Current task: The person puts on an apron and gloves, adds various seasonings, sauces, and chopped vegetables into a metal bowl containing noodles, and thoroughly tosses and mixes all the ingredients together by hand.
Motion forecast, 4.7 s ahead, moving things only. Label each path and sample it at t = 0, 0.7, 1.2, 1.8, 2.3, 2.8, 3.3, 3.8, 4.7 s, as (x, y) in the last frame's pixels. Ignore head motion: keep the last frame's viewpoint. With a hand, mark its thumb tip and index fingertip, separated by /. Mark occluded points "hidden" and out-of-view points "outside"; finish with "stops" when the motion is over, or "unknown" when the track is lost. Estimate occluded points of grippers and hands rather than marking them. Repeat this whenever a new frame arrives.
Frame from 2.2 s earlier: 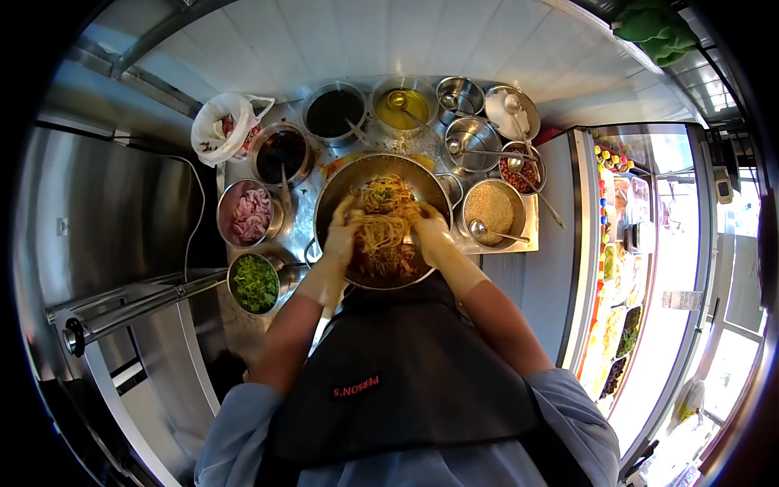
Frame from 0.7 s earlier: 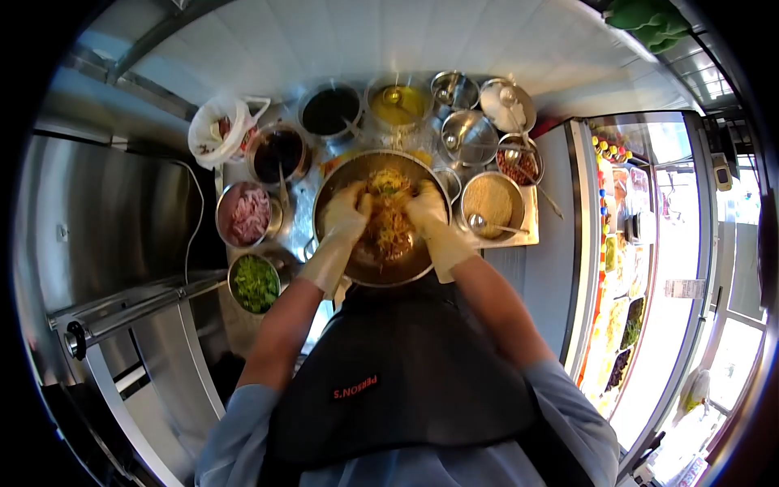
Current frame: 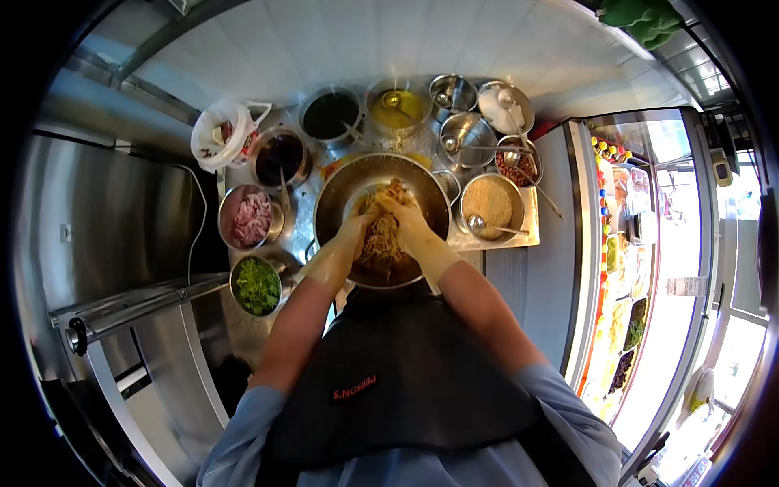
seasoned yellow noodles with vegetables: (382, 230) (385, 222) (385, 218) (385, 210) (389, 225) (382, 221) (383, 221) (386, 216) (387, 231)
left hand: (363, 201)/(357, 196) (367, 220)/(366, 205) (378, 223)/(360, 202) (368, 228)/(362, 203) (377, 214)/(366, 189) (362, 204)/(362, 198) (368, 217)/(357, 202) (380, 239)/(364, 207) (375, 218)/(373, 204)
right hand: (395, 192)/(392, 192) (407, 222)/(403, 207) (394, 211)/(397, 211) (402, 213)/(403, 215) (398, 209)/(398, 197) (401, 202)/(411, 197) (396, 211)/(394, 205) (396, 230)/(395, 224) (391, 204)/(397, 194)

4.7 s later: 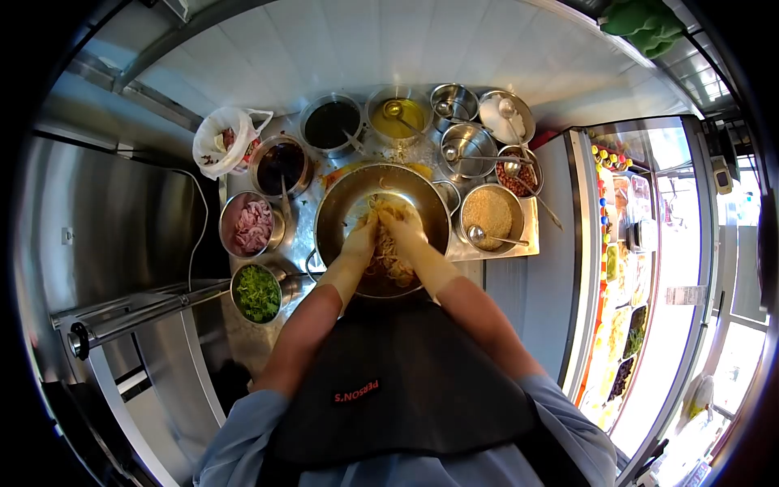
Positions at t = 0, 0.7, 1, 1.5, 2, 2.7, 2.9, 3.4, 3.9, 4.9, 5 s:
seasoned yellow noodles with vegetables: (387, 241) (386, 229) (384, 229) (386, 224) (387, 233) (384, 237) (385, 236) (384, 234) (387, 224) (382, 238) (384, 237)
left hand: (375, 228)/(373, 214) (369, 225)/(360, 210) (374, 239)/(364, 219) (385, 252)/(375, 224) (376, 207)/(371, 196) (369, 221)/(368, 212) (372, 234)/(368, 220) (371, 257)/(370, 233) (371, 240)/(363, 219) (369, 223)/(361, 208) (369, 227)/(360, 214)
right hand: (391, 215)/(397, 205) (399, 222)/(394, 217) (397, 228)/(394, 221) (395, 238)/(392, 230) (401, 211)/(409, 203) (392, 215)/(391, 215) (399, 230)/(400, 228) (398, 234)/(394, 234) (398, 226)/(397, 229) (399, 221)/(400, 219) (395, 227)/(398, 226)

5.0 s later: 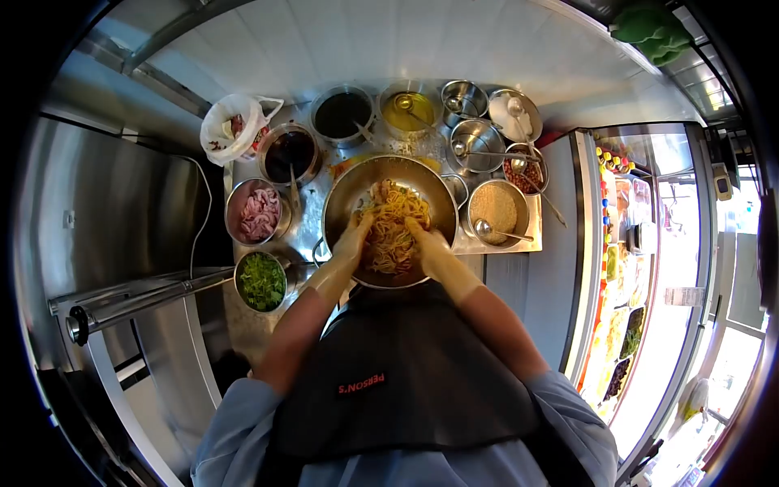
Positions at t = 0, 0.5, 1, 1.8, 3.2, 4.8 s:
seasoned yellow noodles with vegetables: (392, 228) (392, 212) stops
left hand: (377, 217)/(368, 204) (384, 233)/(374, 210) (358, 208)/(352, 200) (381, 211)/(363, 194) (374, 189)/(367, 180) (373, 215)/(367, 205)
right hand: (405, 218)/(406, 217) (407, 223)/(402, 217) (398, 259)/(394, 256) (404, 221)/(414, 203) (415, 227)/(413, 226) (411, 211)/(412, 206)

